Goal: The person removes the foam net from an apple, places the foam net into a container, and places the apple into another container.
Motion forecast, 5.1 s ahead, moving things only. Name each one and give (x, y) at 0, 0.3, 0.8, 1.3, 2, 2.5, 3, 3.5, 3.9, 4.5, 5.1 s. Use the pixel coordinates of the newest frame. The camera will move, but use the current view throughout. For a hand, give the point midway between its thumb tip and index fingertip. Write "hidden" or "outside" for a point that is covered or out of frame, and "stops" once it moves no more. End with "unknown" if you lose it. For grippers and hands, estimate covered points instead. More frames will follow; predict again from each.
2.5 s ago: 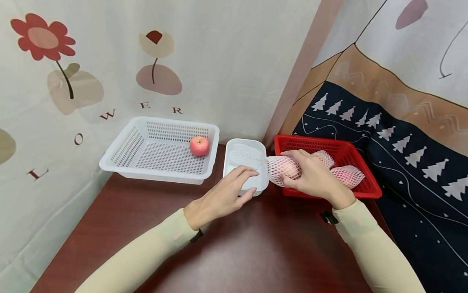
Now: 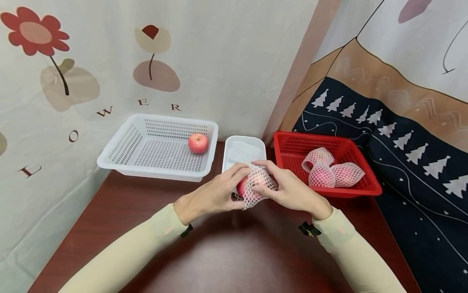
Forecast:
red apple: (251, 184) (245, 184) (239, 183) (237, 184) (234, 185) (234, 187) (236, 184) (235, 180) (233, 179) (228, 177) (221, 177)
white foam net: (256, 186) (254, 184) (250, 183) (248, 185) (247, 184) (249, 189) (251, 190) (251, 182) (251, 181) (256, 181) (253, 176)
left hand: (244, 190) (240, 188) (239, 186) (238, 187) (234, 188) (237, 189) (237, 186) (235, 182) (234, 181) (230, 180) (221, 178)
right hand: (247, 178) (245, 182) (248, 185) (248, 185) (238, 182) (238, 184) (241, 184) (242, 182) (248, 183) (255, 179) (258, 172)

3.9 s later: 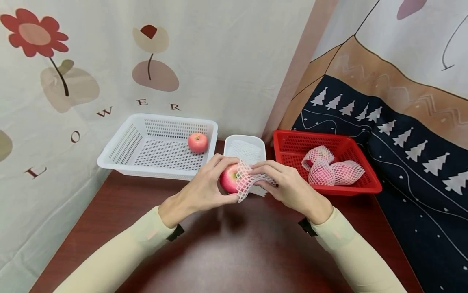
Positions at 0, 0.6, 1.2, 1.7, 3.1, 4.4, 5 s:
red apple: (233, 178) (228, 176) (221, 176) (217, 176) (211, 176) (209, 174) (199, 165)
white foam net: (250, 180) (255, 180) (252, 174) (251, 167) (243, 162) stops
left hand: (233, 180) (229, 179) (221, 177) (217, 177) (210, 177) (209, 175) (198, 166)
right hand: (247, 182) (254, 177) (257, 171) (251, 162) (238, 154) (242, 154) (251, 165)

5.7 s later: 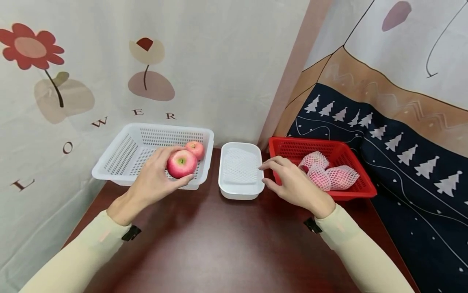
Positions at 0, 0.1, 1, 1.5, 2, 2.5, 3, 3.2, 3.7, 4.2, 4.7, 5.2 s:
red apple: (182, 164) (181, 163) (168, 146) (163, 141) (162, 135) (159, 136) (158, 139) (159, 141) (167, 144) (176, 148) (176, 151) (173, 151)
left hand: (180, 163) (179, 162) (165, 146) (160, 141) (158, 136) (152, 137) (150, 139) (151, 140) (160, 144) (168, 149) (169, 146) (175, 147)
right hand: (255, 176) (256, 176) (262, 177) (268, 175) (273, 174) (274, 174) (266, 177) (262, 179) (253, 183) (241, 190) (237, 193) (239, 193)

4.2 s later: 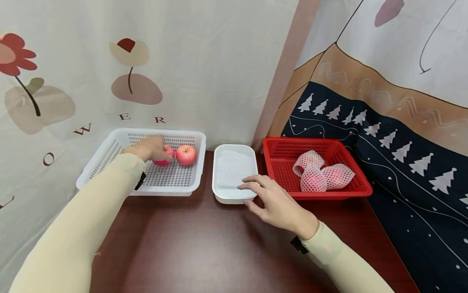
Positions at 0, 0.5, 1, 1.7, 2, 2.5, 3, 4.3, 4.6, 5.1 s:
left hand: (158, 154) (159, 151) (165, 152) (172, 172) (170, 178) (165, 182) (167, 179) (192, 180) stops
right hand: (235, 196) (231, 199) (233, 200) (245, 198) (252, 193) (265, 183) (280, 177) (300, 175) (300, 177) (300, 183)

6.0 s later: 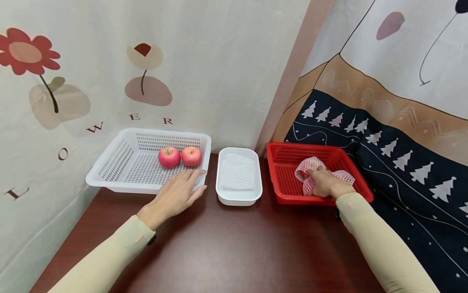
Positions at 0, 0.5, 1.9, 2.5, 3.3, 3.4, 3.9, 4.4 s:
red apple: (310, 186) (309, 184) (297, 172) (287, 176) (273, 177) (272, 176) (262, 178) (257, 178)
white foam net: (309, 186) (308, 184) (296, 172) (286, 176) (272, 177) (270, 176) (261, 178) (254, 178)
left hand: (197, 179) (197, 179) (198, 179) (198, 179) (208, 181) (212, 182) (233, 195) (237, 191)
right hand: (300, 188) (297, 185) (288, 170) (277, 172) (261, 174) (259, 174) (250, 174) (245, 175)

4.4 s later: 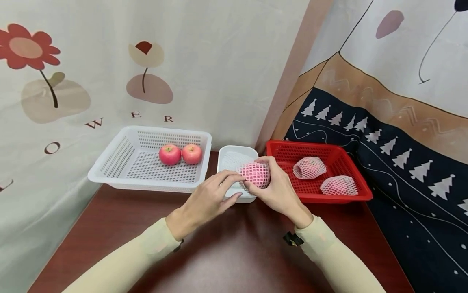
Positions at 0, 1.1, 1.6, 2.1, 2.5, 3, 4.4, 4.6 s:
red apple: (256, 175) (245, 179) (238, 180) (234, 181) (233, 181) (234, 182) (225, 181) (223, 180)
white foam net: (254, 175) (250, 176) (246, 176) (242, 179) (241, 179) (242, 181) stops
left hand: (236, 188) (235, 182) (230, 183) (226, 183) (224, 183) (222, 185) (218, 183) (216, 183)
right hand: (245, 172) (238, 174) (235, 177) (241, 174) (247, 174) (242, 178) (249, 180) (250, 179)

